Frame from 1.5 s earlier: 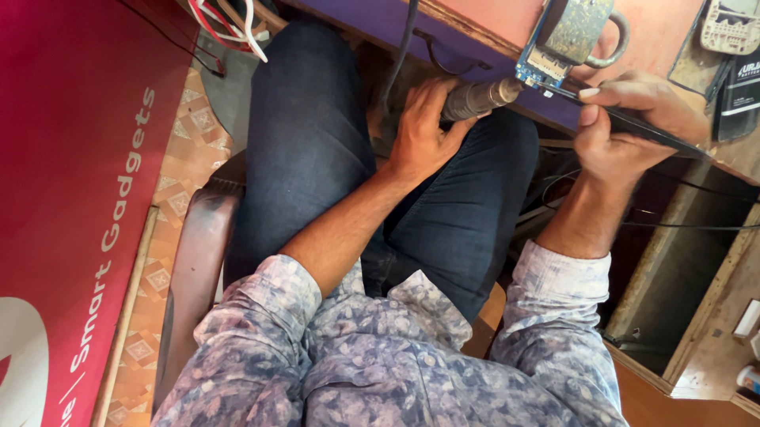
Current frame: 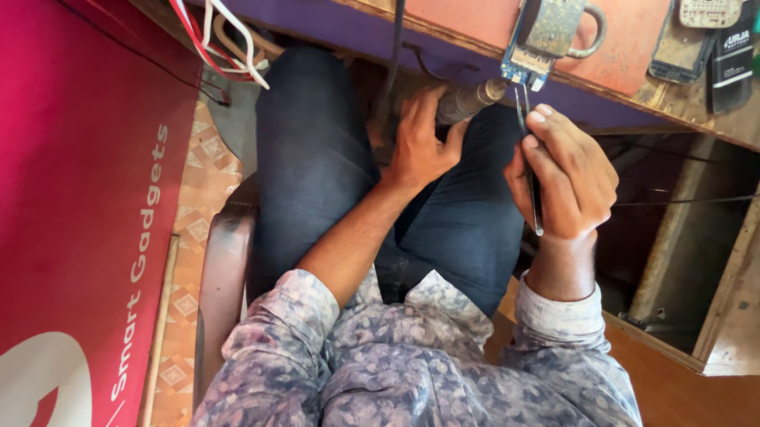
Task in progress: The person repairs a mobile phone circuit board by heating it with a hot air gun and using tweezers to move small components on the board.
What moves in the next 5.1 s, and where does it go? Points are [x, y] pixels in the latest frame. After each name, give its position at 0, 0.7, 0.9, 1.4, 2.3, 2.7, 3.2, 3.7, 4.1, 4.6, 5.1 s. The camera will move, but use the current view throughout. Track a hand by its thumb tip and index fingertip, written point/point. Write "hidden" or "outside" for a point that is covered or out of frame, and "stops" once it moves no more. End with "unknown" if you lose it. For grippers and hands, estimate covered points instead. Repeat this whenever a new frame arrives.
black tweezers: [531, 160] [517, 154] [515, 154] [515, 153] [514, 153] [518, 156] [519, 153] [525, 154] stops
right hand: [522, 136]/[529, 141] [512, 128]/[517, 135] [511, 129]/[514, 136] [512, 126]/[515, 133] [510, 127]/[516, 134] [515, 129]/[520, 137] [514, 128]/[519, 135] [516, 130]/[521, 134] [519, 128]/[524, 134] stops

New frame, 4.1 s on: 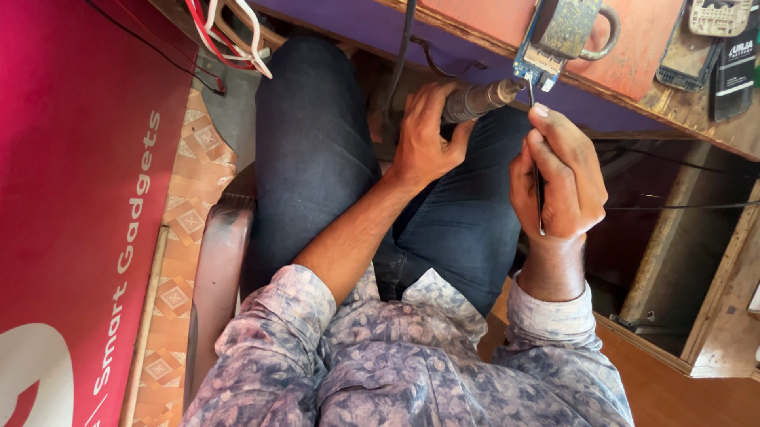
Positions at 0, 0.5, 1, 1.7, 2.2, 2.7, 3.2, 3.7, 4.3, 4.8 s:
black tweezers: [537, 157] [536, 157] [535, 160] [592, 136] [589, 135] stops
right hand: [530, 130]/[536, 136] [529, 131]/[536, 137] [527, 137]/[537, 139] [570, 105]/[582, 112] stops

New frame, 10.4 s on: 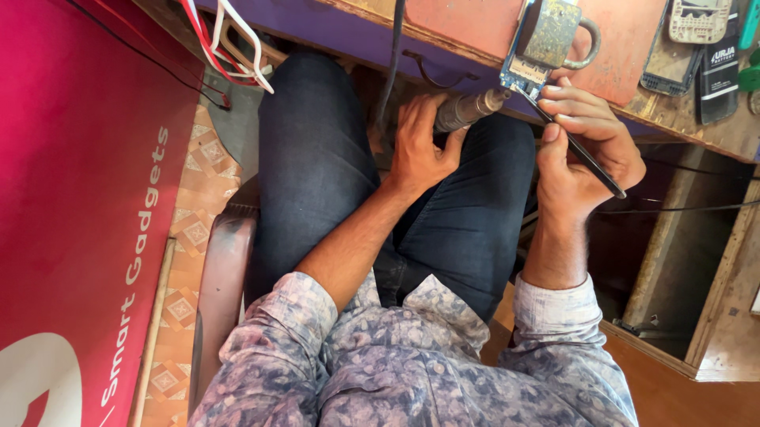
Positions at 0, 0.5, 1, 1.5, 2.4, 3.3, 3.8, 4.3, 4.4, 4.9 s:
hot air gun: [463, 110] [462, 110] [461, 110] [458, 113] [418, 126] [420, 129] [418, 129] [418, 128] stops
black tweezers: [570, 141] [570, 140] [566, 141] [622, 137] [582, 133] [571, 142] stops
left hand: [462, 126]/[448, 95] [461, 125]/[447, 95] [460, 126]/[446, 95] [455, 129]/[440, 98] [441, 132]/[424, 111] [445, 134]/[427, 116] [443, 135]/[425, 116] [443, 132]/[424, 112] [444, 133]/[425, 113] [448, 130]/[430, 113]
right hand: [556, 114]/[563, 122] [555, 112]/[562, 122] [552, 112]/[559, 120] [611, 130]/[619, 113] [535, 120]/[543, 109] [523, 130]/[537, 116] [522, 132]/[537, 113] [525, 126]/[538, 115] stops

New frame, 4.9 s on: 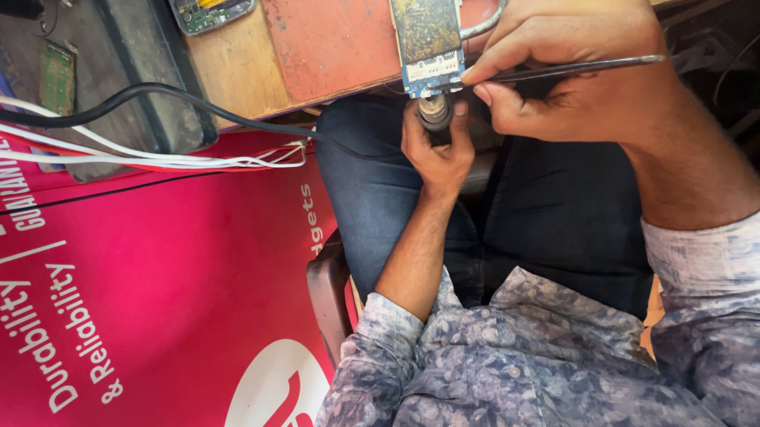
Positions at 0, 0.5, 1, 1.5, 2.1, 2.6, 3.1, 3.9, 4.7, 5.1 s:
hot air gun: [436, 113] [435, 112] [441, 113] [455, 101] [462, 95] [467, 93] stops
black tweezers: [552, 72] [552, 72] [567, 72] [588, 50] [595, 47] [594, 44] [595, 40] [587, 40] [596, 41] [593, 39]
left hand: [463, 102]/[438, 95] [462, 101]/[435, 92] [465, 102]/[436, 91] [469, 100]/[441, 88] [473, 97]/[443, 86] [477, 100]/[447, 84] stops
right hand: [484, 87]/[483, 71] [481, 90]/[480, 72] [499, 86]/[497, 68] [515, 62]/[517, 53] [521, 52]/[526, 44] [522, 50]/[526, 42] [522, 44]/[526, 40] [517, 47]/[524, 42] [524, 49]/[528, 42] [524, 43]/[528, 36]

